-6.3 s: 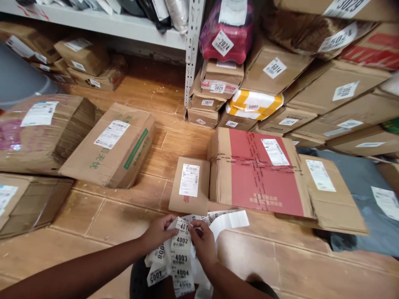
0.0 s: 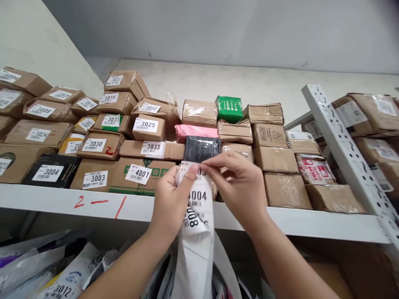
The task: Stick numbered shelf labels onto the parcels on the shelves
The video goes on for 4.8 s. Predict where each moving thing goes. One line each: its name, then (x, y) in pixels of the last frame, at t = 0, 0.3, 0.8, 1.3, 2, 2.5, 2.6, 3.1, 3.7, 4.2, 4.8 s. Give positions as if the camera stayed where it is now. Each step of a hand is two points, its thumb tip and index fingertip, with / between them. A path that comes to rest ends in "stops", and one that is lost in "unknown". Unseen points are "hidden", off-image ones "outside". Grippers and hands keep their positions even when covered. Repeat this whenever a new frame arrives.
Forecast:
strip of numbered labels: (196, 224) (195, 235) (189, 233) (186, 213) (185, 211) (182, 209) (181, 208) (177, 210) (178, 210) (138, 231) (194, 228)
white label 4003: (195, 172) (199, 147) (196, 146) (200, 147) stops
white label 4004: (198, 197) (195, 180) (190, 177) (191, 159) (195, 127) (194, 130) stops
white label 4006: (200, 233) (198, 208) (192, 205) (192, 180) hidden hidden hidden hidden hidden (146, 235) (198, 221)
white label 4007: hidden (200, 242) (195, 235) (195, 193) (195, 163) (191, 160) (191, 160) (189, 160) (189, 161) (141, 265) (194, 253)
white label 4008: hidden (206, 278) (198, 264) (194, 217) (191, 187) (188, 182) (187, 182) (184, 182) (184, 184) hidden hidden
white label 4009: hidden hidden (195, 293) (189, 244) (186, 214) (182, 208) (180, 209) (177, 210) (178, 212) hidden hidden
white label 4010: hidden hidden hidden hidden (179, 246) (176, 240) (174, 241) (169, 242) (171, 243) hidden hidden
left hand: (199, 170)/(194, 183) (200, 180)/(193, 197) (186, 173)/(190, 191) (191, 148)/(181, 168) (180, 139)/(180, 132) (176, 134)/(179, 129) (178, 134)/(179, 131) (180, 130)/(186, 126) (182, 132)/(185, 131) (172, 129)/(175, 131) (188, 176)/(178, 182)
right hand: (205, 165)/(202, 167) (205, 142)/(204, 142) (198, 154)/(196, 153) (191, 159)/(198, 154) (201, 124)/(199, 125) (199, 131)/(199, 125) (201, 127)/(200, 118) (210, 126)/(199, 103) (210, 123)/(201, 100) (179, 168)/(184, 161) (201, 172)/(207, 168)

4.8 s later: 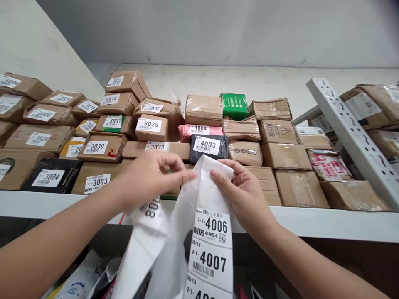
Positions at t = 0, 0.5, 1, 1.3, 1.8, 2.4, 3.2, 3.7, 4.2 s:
strip of numbered labels: (207, 233) (201, 242) (191, 216) (201, 232) (206, 241) (258, 271) outside (277, 282) (274, 281)
white label 4006: (211, 225) (204, 201) (203, 156) (212, 94) (206, 104) (210, 104) stops
white label 4007: (209, 262) (202, 229) (199, 180) (207, 167) (212, 178) (261, 232) (263, 266) (259, 219) (258, 184)
white label 4008: hidden (202, 265) (203, 207) (209, 184) (211, 205) (271, 271) outside (284, 252) (279, 238)
white label 4009: hidden hidden (200, 236) (212, 211) (216, 238) outside (280, 297) (286, 292) (277, 275)
white label 4010: hidden hidden hidden (210, 241) (214, 276) hidden hidden outside outside
left hand: (197, 175)/(186, 183) (200, 201)/(189, 215) (202, 154)/(195, 163) (211, 163)/(204, 166) (210, 175)/(209, 184) (243, 217)/(250, 225) (244, 243)/(245, 265) (262, 228)/(240, 251) (255, 237)/(250, 267)
right hand: (211, 170)/(215, 167) (212, 192)/(221, 149) (208, 154)/(209, 154) (213, 97)/(211, 98) (209, 110)/(210, 103) (247, 170)/(237, 158) (263, 265)/(262, 249) (269, 208)/(268, 211) (265, 201)/(263, 183)

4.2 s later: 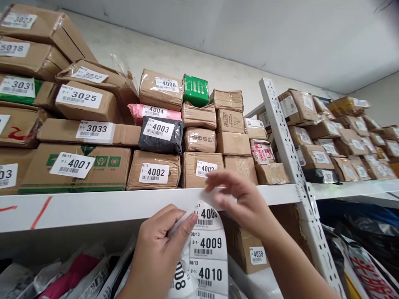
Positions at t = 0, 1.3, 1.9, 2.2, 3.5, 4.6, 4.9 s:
strip of numbered labels: (204, 249) (214, 247) (221, 249) (223, 256) (229, 263) (200, 239) (198, 233)
white label 4008: (207, 215) (208, 200) (199, 138) stops
white label 4009: (208, 244) (211, 224) (218, 193) (219, 216) (223, 225) (202, 116) (200, 114)
white label 4010: (208, 275) (216, 250) (224, 222) (227, 251) (228, 257) (203, 182) (199, 171)
white label 4011: hidden (221, 277) (228, 256) (234, 287) (234, 293) (204, 208) (199, 199)
white label 4012: hidden hidden (232, 296) hidden hidden (206, 240) (203, 230)
white label 4013: hidden hidden hidden hidden hidden (211, 276) (207, 265)
left hand: (196, 216)/(189, 242) (207, 204)/(208, 219) (205, 216)/(197, 223) (200, 224)/(194, 230) (203, 222)/(205, 225) (201, 189)/(198, 195) (191, 177)/(188, 192)
right hand: (209, 183)/(211, 167) (213, 199)/(217, 191) (201, 133)/(202, 130) (209, 143)/(207, 141) (222, 239)/(219, 209) (207, 115)/(211, 100) (203, 122)/(199, 115)

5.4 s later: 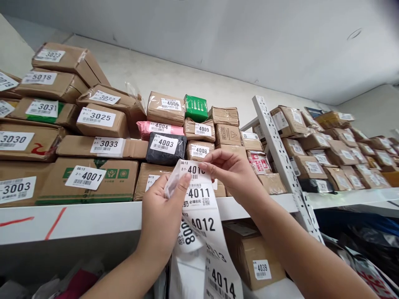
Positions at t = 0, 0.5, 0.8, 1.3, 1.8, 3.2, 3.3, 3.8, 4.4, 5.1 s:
strip of numbered labels: (199, 228) (201, 228) (201, 231) (255, 260) (272, 258) (282, 239) (280, 239) (265, 231) (268, 228) (258, 224)
white label 4010: (192, 170) (196, 105) stops
white label 4011: (197, 196) (204, 192) (203, 193) (243, 223) (243, 194) hidden hidden hidden hidden hidden
white label 4012: (201, 225) (205, 218) (204, 221) (253, 248) (250, 215) (256, 183) (253, 184) (240, 163) (238, 155) (238, 155)
white label 4013: (213, 253) (205, 245) (205, 250) (260, 281) (261, 240) (265, 202) (262, 204) (243, 179) (248, 175) (241, 170)
white label 4014: (221, 282) (206, 272) (207, 277) (252, 270) (281, 266) (281, 221) (280, 227) (255, 198) (259, 195) (250, 186)
white label 4015: hidden hidden hidden hidden (295, 293) (292, 246) (293, 256) (263, 219) (266, 220) (254, 205)
left hand: (195, 175)/(190, 177) (198, 197)/(188, 200) (192, 200)/(183, 207) (247, 235)/(232, 217) (254, 218)/(246, 233) (265, 193)/(252, 196) (261, 193)/(252, 200) (251, 182)/(238, 191) (252, 178)/(242, 188) (246, 172)/(240, 178)
right hand: (198, 166)/(205, 164) (201, 104)/(201, 100) (203, 109)/(204, 105) (249, 218)/(247, 211) (255, 188)/(252, 192) (267, 186)/(261, 179) (264, 188)/(259, 181) (244, 157)/(244, 157) (255, 174)/(248, 169) (249, 171)/(245, 167)

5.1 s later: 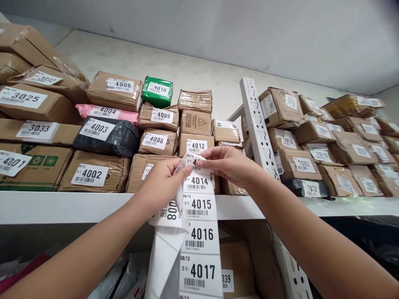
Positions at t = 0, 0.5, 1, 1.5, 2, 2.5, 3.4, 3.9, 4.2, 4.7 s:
strip of numbered labels: (195, 228) (202, 215) (203, 216) (193, 210) (177, 211) (210, 245) (253, 276) (253, 267) (251, 263) (259, 256)
white label 4013: (195, 163) (197, 123) stops
white label 4014: (197, 182) (203, 157) (207, 152) (194, 138) (201, 101) (204, 102) stops
white label 4015: (198, 205) (206, 177) (206, 176) (197, 156) (205, 169) (217, 187) (245, 213) (240, 185) (251, 184) (251, 184)
left hand: (196, 165)/(194, 173) (200, 168)/(195, 168) (199, 169)/(196, 176) (196, 146)/(191, 157) (188, 157)/(183, 163) (207, 203)/(207, 204) (249, 222)/(237, 230) (232, 219)/(224, 241) (227, 216)/(222, 235) (242, 194)/(239, 191)
right hand: (195, 164)/(198, 160) (201, 120)/(198, 119) (199, 158)/(204, 152) (198, 136)/(202, 136) (205, 100)/(205, 86) (225, 198)/(222, 183) (249, 203)/(249, 208) (244, 179)/(241, 176) (254, 206)/(246, 182) (256, 200)/(254, 194)

